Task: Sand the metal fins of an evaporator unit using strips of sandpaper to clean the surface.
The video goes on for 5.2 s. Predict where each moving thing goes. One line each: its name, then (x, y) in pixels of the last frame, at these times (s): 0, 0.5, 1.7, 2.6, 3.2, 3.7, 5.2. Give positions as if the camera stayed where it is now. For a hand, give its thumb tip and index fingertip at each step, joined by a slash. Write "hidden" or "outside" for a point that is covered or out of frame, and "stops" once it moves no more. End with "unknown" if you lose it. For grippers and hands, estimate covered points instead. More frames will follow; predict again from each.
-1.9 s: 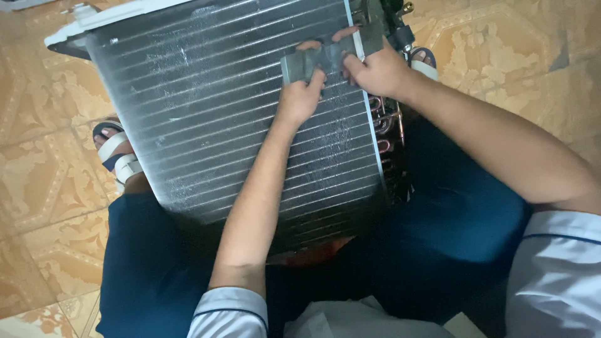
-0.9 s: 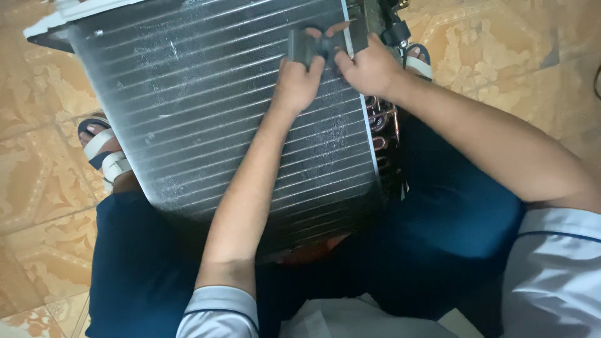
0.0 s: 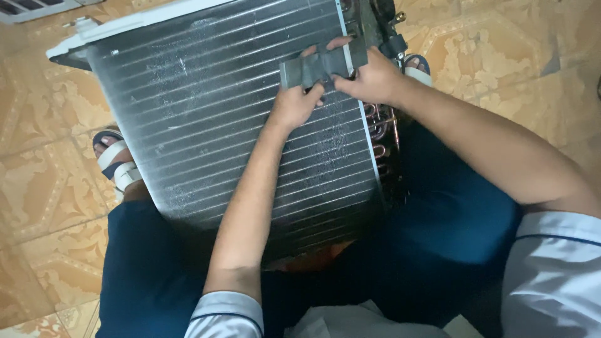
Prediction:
flat grey sanding strip: (300, 71) (301, 67) (297, 61) (302, 58) (302, 60) (299, 59) (300, 77)
left hand: (320, 87)/(312, 52) (316, 79)/(319, 83) (311, 75)/(314, 51) (314, 74)/(316, 52) (315, 72)/(318, 52) (313, 73)/(317, 51) (316, 83)/(314, 58)
right hand: (340, 79)/(331, 47) (343, 66)/(332, 46) (342, 65)/(332, 48) (342, 64)/(332, 47) stops

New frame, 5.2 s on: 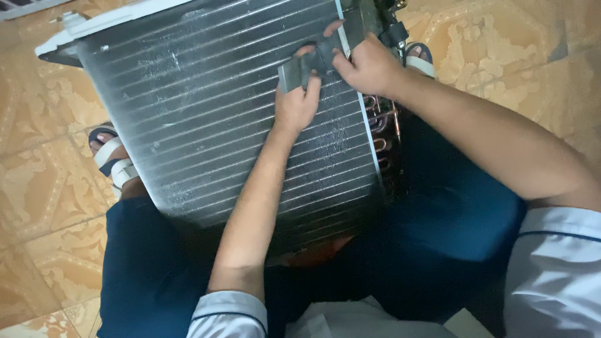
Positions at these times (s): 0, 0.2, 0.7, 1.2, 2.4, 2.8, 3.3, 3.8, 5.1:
left hand: (314, 77)/(312, 51) (314, 76)/(312, 50) (313, 76)/(310, 48) (313, 72)/(311, 47) (314, 72)/(312, 43) (306, 68)/(302, 42) (306, 68)/(301, 41) (310, 68)/(306, 42) (310, 64)/(304, 35)

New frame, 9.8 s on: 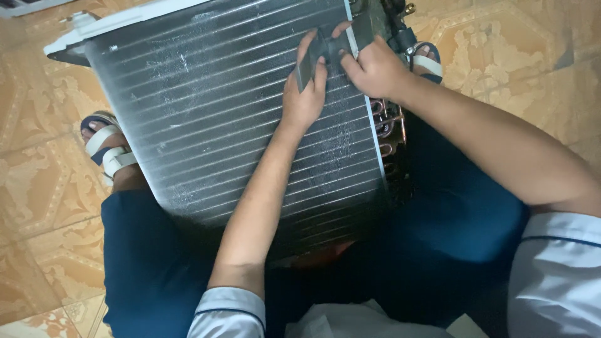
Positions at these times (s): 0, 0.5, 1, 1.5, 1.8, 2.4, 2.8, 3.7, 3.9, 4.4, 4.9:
flat grey sanding strip: (309, 63) (304, 70) (265, 106) (271, 174) (271, 162) (258, 151) (256, 153) (230, 151) (226, 139) (244, 128) (289, 106)
flat grey sanding strip with white band: (351, 38) (356, 35) (381, 38) (445, 46) (408, 69) (365, 99) (360, 119) (367, 111) (359, 105) (354, 100) (355, 96)
left hand: (320, 64)/(312, 33) (317, 70)/(311, 39) (273, 111)/(287, 125) (269, 186)/(272, 170) (272, 173)/(270, 167) (263, 151)/(263, 154) (262, 170)/(261, 167) (225, 150)/(240, 138) (221, 144)/(234, 131) (227, 141)/(235, 114) (255, 118)/(272, 92)
right hand: (347, 53)/(335, 35) (351, 50)/(339, 30) (375, 44)/(361, 33) (434, 39)/(437, 42) (410, 76)/(399, 61) (382, 99)/(362, 88) (380, 119)/(361, 105) (401, 108)/(396, 111) (401, 105)/(377, 97) (385, 108)/(374, 89) (401, 106)/(383, 95)

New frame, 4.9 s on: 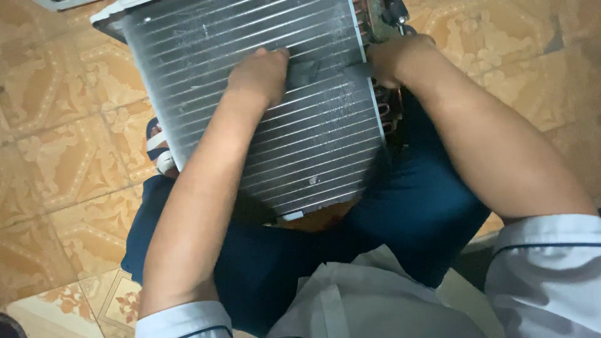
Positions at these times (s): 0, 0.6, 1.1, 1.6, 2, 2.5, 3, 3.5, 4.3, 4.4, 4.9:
flat grey sanding strip: (297, 74) (317, 81) (334, 104) (339, 100) (339, 95) (339, 91) (336, 91) (338, 91) (337, 87) (332, 89) (289, 80)
flat grey sanding strip with white band: (360, 71) (363, 79) (359, 92) (361, 87) (358, 86) (357, 87) (354, 88) (353, 88) (352, 86) (351, 87) (355, 57)
left hand: (265, 83)/(282, 61) (294, 94)/(297, 90) (312, 122)/(312, 129) (320, 109)/(323, 126) (328, 103)/(324, 105) (325, 100)/(323, 99) (322, 92)/(320, 92) (319, 101)/(320, 98) (325, 90)/(326, 93) (319, 89)/(317, 91) (274, 117)/(280, 76)
right hand: (403, 79)/(386, 71) (389, 83)/(390, 76) (385, 90)/(387, 80) (390, 83)/(390, 75) (386, 85)/(388, 74) (380, 84)/(379, 73) (379, 82)/(380, 76) (372, 79)/(370, 74) (368, 69)/(368, 64) (370, 77)/(369, 73) (378, 80)/(371, 66)

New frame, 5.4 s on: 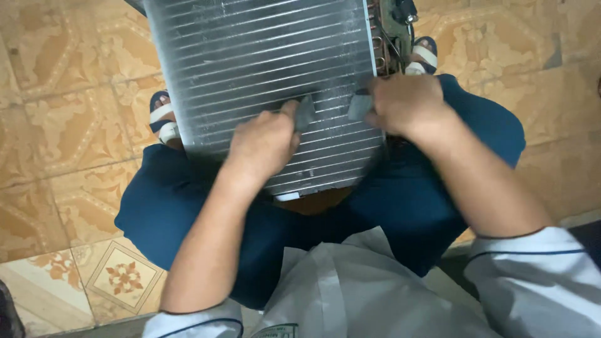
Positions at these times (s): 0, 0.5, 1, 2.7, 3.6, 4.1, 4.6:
flat grey sanding strip: (303, 113) (334, 96) (331, 89) (248, 25) (275, 6) (267, 14) (287, 23)
flat grey sanding strip with white band: (361, 105) (357, 83) (350, 76) hidden (347, 7) outside outside
left hand: (292, 140)/(291, 109) (313, 118)/(317, 109) (314, 116)/(316, 99) (243, 37)/(241, 18) (252, 39)/(262, 29) (264, 41)/(265, 30) (283, 54)/(284, 44)
right hand: (372, 121)/(389, 107) (379, 91)/(381, 96) (376, 74)/(380, 76) unknown

